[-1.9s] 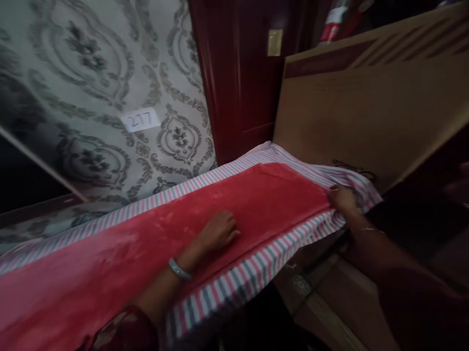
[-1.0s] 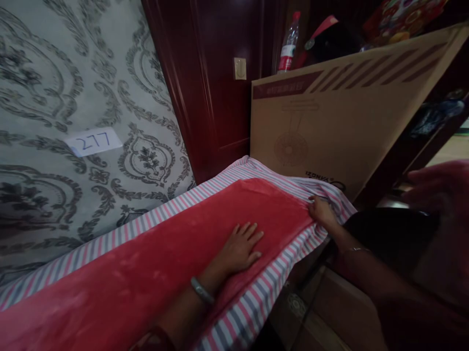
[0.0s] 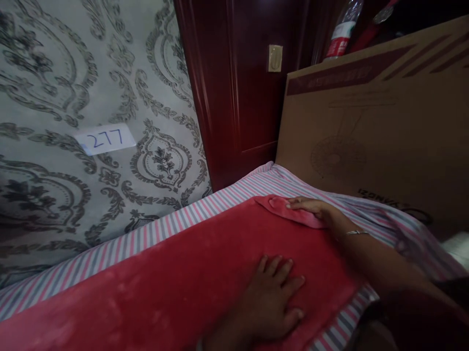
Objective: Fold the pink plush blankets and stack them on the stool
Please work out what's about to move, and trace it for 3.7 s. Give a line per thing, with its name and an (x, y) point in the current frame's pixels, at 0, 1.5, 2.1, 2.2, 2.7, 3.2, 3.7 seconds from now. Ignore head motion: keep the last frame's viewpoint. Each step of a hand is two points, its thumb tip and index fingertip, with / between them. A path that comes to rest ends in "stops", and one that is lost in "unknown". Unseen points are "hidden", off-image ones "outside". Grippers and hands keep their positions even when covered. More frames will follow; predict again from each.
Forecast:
pink plush blanket: (187, 283) (198, 271) (201, 269) (200, 269) (203, 264) (208, 258) (205, 263)
right hand: (286, 207)/(286, 207) (285, 189)/(280, 186) (283, 189)/(283, 187) (283, 189)/(283, 187) (290, 192)/(294, 191) (309, 202)/(314, 202) (333, 213)/(338, 216)

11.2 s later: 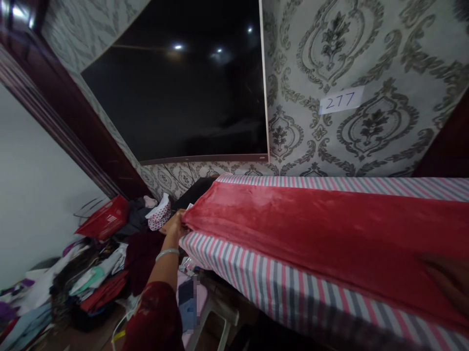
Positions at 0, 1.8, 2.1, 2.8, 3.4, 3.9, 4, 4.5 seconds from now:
pink plush blanket: hidden hidden (343, 237) (374, 240) (414, 244) (415, 241) (413, 239) (408, 237)

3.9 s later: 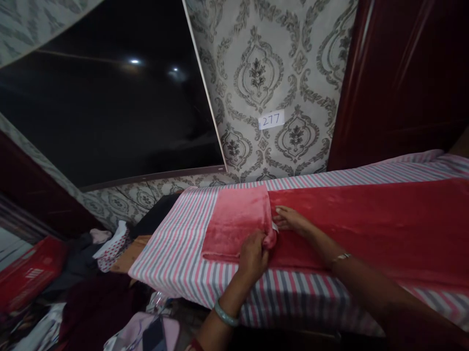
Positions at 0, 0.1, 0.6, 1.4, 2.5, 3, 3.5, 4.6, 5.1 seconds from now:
pink plush blanket: (330, 222) (328, 222) (327, 220) (321, 222) (318, 222) (317, 219) (319, 219) (325, 226) (311, 221)
left hand: (262, 249)/(269, 240) (263, 252)/(270, 241) (261, 263)/(272, 247) (262, 250)/(264, 233) (239, 213)/(231, 204) (240, 212)/(231, 204) (239, 199)/(232, 195) (234, 227)/(232, 213) (258, 209)/(257, 199)
right hand: (273, 209)/(271, 209) (267, 206)/(266, 206) (263, 190)/(265, 184) (259, 195)/(264, 184) (249, 219)/(256, 206) (251, 203)/(258, 195) (252, 203)/(258, 195) (246, 239)/(251, 219) (353, 220)/(352, 205)

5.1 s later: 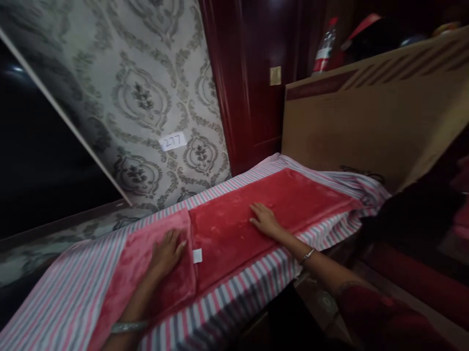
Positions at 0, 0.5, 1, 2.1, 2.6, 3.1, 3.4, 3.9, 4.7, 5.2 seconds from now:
pink plush blanket: (229, 232) (230, 220) (226, 227) (218, 245) (221, 245) (216, 246) (215, 246) (210, 241) (208, 243) (212, 245)
left hand: (180, 242)/(178, 231) (221, 231)/(221, 218) (221, 232)/(222, 219) unknown
right hand: (253, 219)/(251, 206) (334, 195)/(338, 192) (336, 191)/(340, 197) (263, 224)/(256, 219) (260, 234)/(247, 228) (247, 244)/(234, 237) (245, 252)/(233, 248) (267, 225)/(263, 214) (272, 226)/(268, 218) (245, 259)/(231, 244)

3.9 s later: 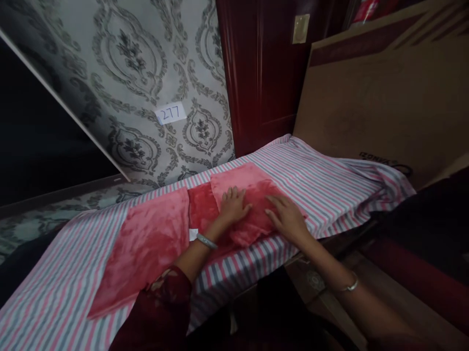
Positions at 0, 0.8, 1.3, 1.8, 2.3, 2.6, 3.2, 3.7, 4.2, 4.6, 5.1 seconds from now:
pink plush blanket: (204, 222) (203, 224) (207, 226) (202, 227) (202, 227) (202, 227) (205, 235) (203, 228) stops
left hand: (251, 206)/(246, 191) (241, 213)/(236, 200) (220, 188)/(216, 181) unknown
right hand: (264, 211)/(261, 200) (269, 212)/(266, 204) (238, 241)/(226, 226) (230, 244)/(219, 235) (244, 193)/(244, 182) (245, 192)/(246, 184) (237, 181)/(239, 175) (239, 180)/(240, 174) (254, 200)/(253, 189) (256, 199)/(254, 190) (278, 225)/(270, 216)

